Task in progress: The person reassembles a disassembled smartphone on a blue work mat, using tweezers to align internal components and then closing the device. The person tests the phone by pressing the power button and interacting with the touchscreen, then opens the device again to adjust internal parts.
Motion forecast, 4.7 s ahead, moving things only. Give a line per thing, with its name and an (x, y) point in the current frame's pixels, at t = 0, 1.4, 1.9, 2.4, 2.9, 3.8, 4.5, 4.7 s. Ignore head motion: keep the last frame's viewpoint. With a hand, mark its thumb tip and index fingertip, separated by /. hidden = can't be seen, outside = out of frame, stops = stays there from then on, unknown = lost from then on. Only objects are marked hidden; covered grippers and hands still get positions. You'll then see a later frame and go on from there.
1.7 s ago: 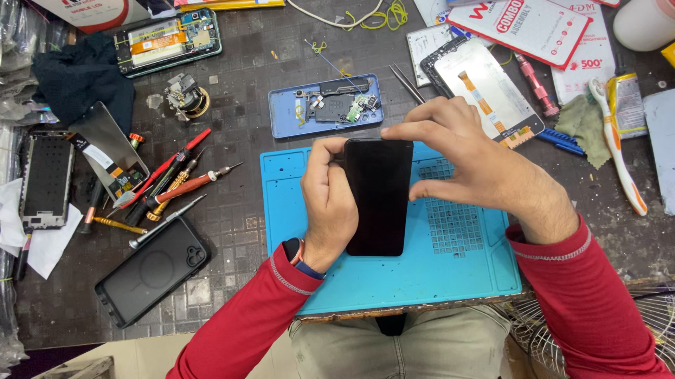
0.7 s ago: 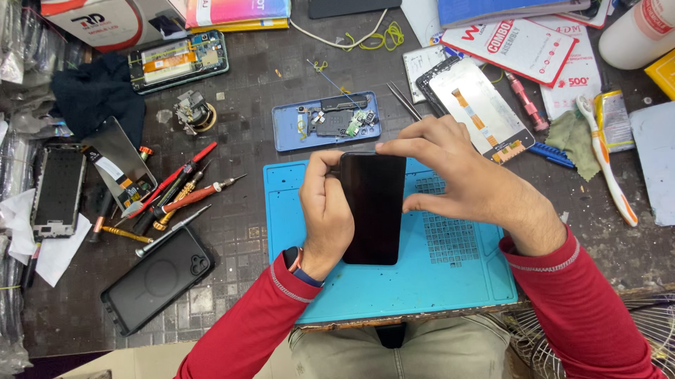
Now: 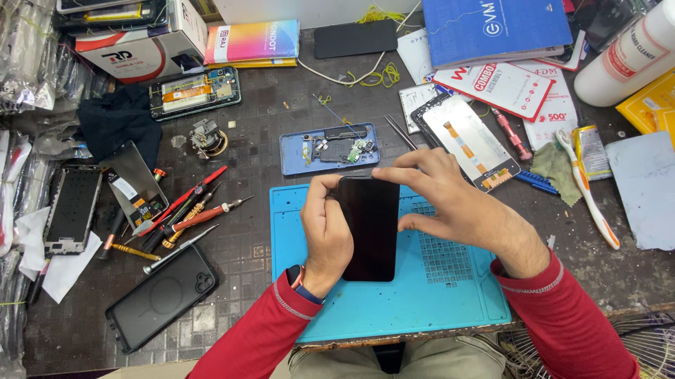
black OPPO smartphone with open back: (369, 228) (369, 226) (369, 226) (369, 226) (370, 221) (378, 223) (392, 234) (393, 236)
left hand: (329, 198)/(347, 185) (329, 194)/(348, 183) (330, 193)/(349, 184) (331, 193)/(351, 184) (332, 189)/(336, 170) (342, 208)/(364, 197) (388, 282)/(398, 183) (395, 292)/(412, 204)
right hand: (399, 233)/(377, 174) (396, 205)/(387, 170) (395, 205)/(392, 176) (395, 208)/(393, 177) (398, 202)/(396, 174) (404, 195)/(397, 176) (406, 215)/(395, 201) (407, 216)/(393, 201)

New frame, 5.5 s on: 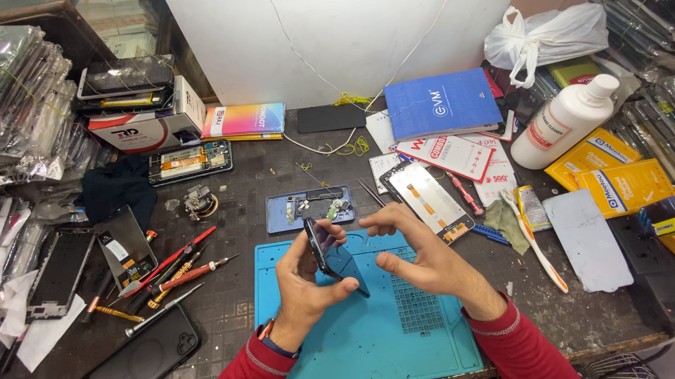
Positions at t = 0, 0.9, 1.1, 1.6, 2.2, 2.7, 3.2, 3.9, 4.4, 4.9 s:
black OPPO smartphone with open back: (335, 259) (334, 269) (333, 270) (348, 274) (351, 282) (347, 286) (346, 288) (357, 301) (359, 321) (357, 319)
left hand: (357, 282)/(329, 222) (356, 290)/(335, 233) (355, 286)/(338, 234) (350, 298)/(362, 234) (320, 267)/(372, 256) (309, 258)/(373, 259) (309, 251)/(375, 260) (319, 279)/(378, 280) (319, 296)/(390, 300) (316, 299)/(385, 308)
right hand: (377, 263)/(363, 224) (371, 289)/(353, 253) (372, 284)/(357, 246) (375, 262)/(369, 225) (376, 262)/(374, 235) (383, 266)/(367, 246) (381, 268)/(363, 244) (391, 318)/(379, 291) (397, 336)/(386, 316) (408, 287)/(393, 258)

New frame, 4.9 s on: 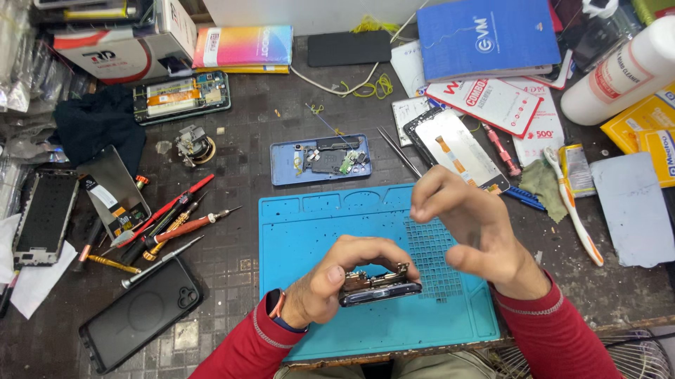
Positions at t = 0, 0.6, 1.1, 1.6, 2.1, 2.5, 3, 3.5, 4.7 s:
black OPPO smartphone with open back: (379, 288) (368, 268) (367, 273) (375, 286) (379, 282) (370, 276) (350, 265) (361, 273) (361, 263)
left hand: (333, 268)/(408, 274) (325, 232)/(395, 246) (331, 256)/(395, 257) (331, 294)/(398, 262) (346, 291)/(397, 247) (334, 277)/(388, 242) (308, 248)/(372, 238) (326, 246)/(385, 244) (333, 238)/(388, 239)
right hand: (442, 256)/(425, 221) (460, 152)/(448, 138) (448, 162)/(443, 156) (425, 192)/(418, 181) (424, 215)/(402, 186) (442, 158)/(426, 151) (455, 152)/(438, 145) (480, 134)/(445, 139) (454, 139)/(422, 152)

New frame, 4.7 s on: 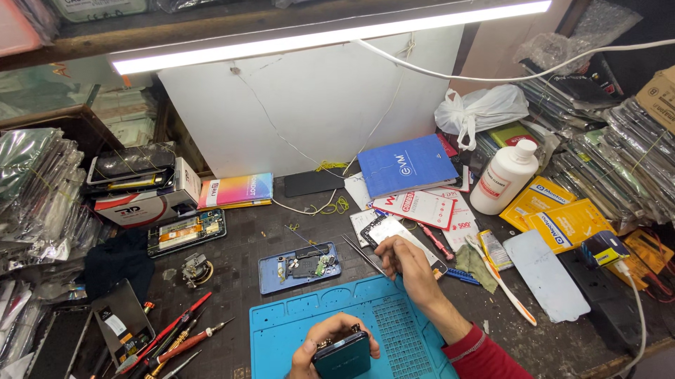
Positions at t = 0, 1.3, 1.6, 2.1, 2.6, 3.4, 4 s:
black OPPO smartphone with open back: (342, 356) (337, 350) (308, 333) (290, 336) (287, 334) (309, 335) (337, 354)
left hand: (315, 334)/(363, 332) (304, 327)/(352, 319) (259, 332)/(308, 300) (228, 354)/(275, 299) (228, 359)/(272, 302) (257, 329)/(306, 297) (305, 344)/(354, 329)
right hand: (399, 243)/(379, 255) (397, 239)/(376, 253) (399, 239)/(379, 253) (401, 241)/(381, 254) (401, 240)/(380, 253) (401, 239)/(380, 252) (390, 255)/(372, 266)

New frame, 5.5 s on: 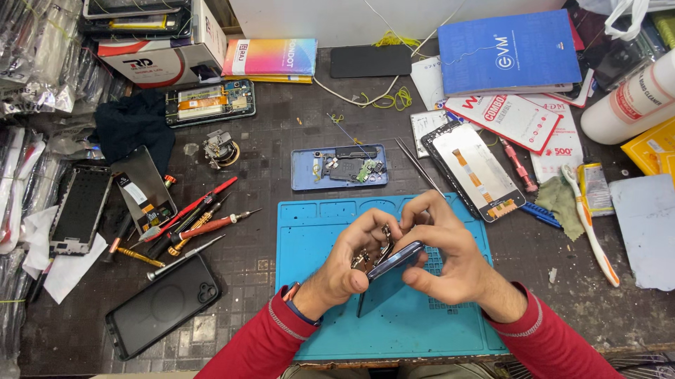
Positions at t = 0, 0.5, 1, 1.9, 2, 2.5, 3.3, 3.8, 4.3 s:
black OPPO smartphone with open back: (387, 270) (392, 270) (408, 291) (404, 306) (404, 306) (403, 303) (379, 253) stops
left hand: (356, 283)/(399, 235) (358, 289)/(403, 233) (370, 317)/(404, 238) (365, 339)/(408, 260) (366, 339)/(409, 262) (367, 342)/(409, 261) (342, 219)/(400, 214) (339, 195)/(406, 212) (339, 196)/(406, 210)
right hand: (404, 280)/(399, 256) (405, 280)/(403, 262) (429, 303)/(418, 285) (432, 316)/(436, 292) (430, 319)/(437, 293) (427, 317)/(436, 291) (402, 253)/(411, 229) (446, 182)/(429, 190) (448, 179)/(429, 192)

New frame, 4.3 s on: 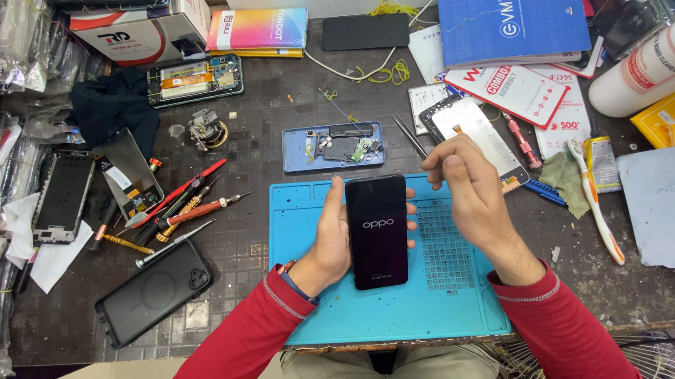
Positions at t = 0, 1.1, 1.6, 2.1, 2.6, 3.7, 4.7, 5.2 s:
black OPPO smartphone with open back: (378, 232) (380, 238) (380, 239) (381, 240) (381, 246) (395, 286) (404, 320) (405, 322)
left hand: (334, 175)/(405, 189) (369, 195)/(408, 196) (369, 195)/(408, 197) (348, 192)/(408, 202) (340, 193)/(411, 207) (358, 305)/(415, 259) (378, 370)/(418, 296) (382, 377)/(420, 299)
right hand: (450, 154)/(429, 169) (413, 186)/(406, 177) (412, 187)/(405, 176) (412, 202)/(407, 186) (412, 217)/(412, 198) (444, 298)/(424, 238) (461, 338)/(397, 240) (462, 341)/(391, 215)

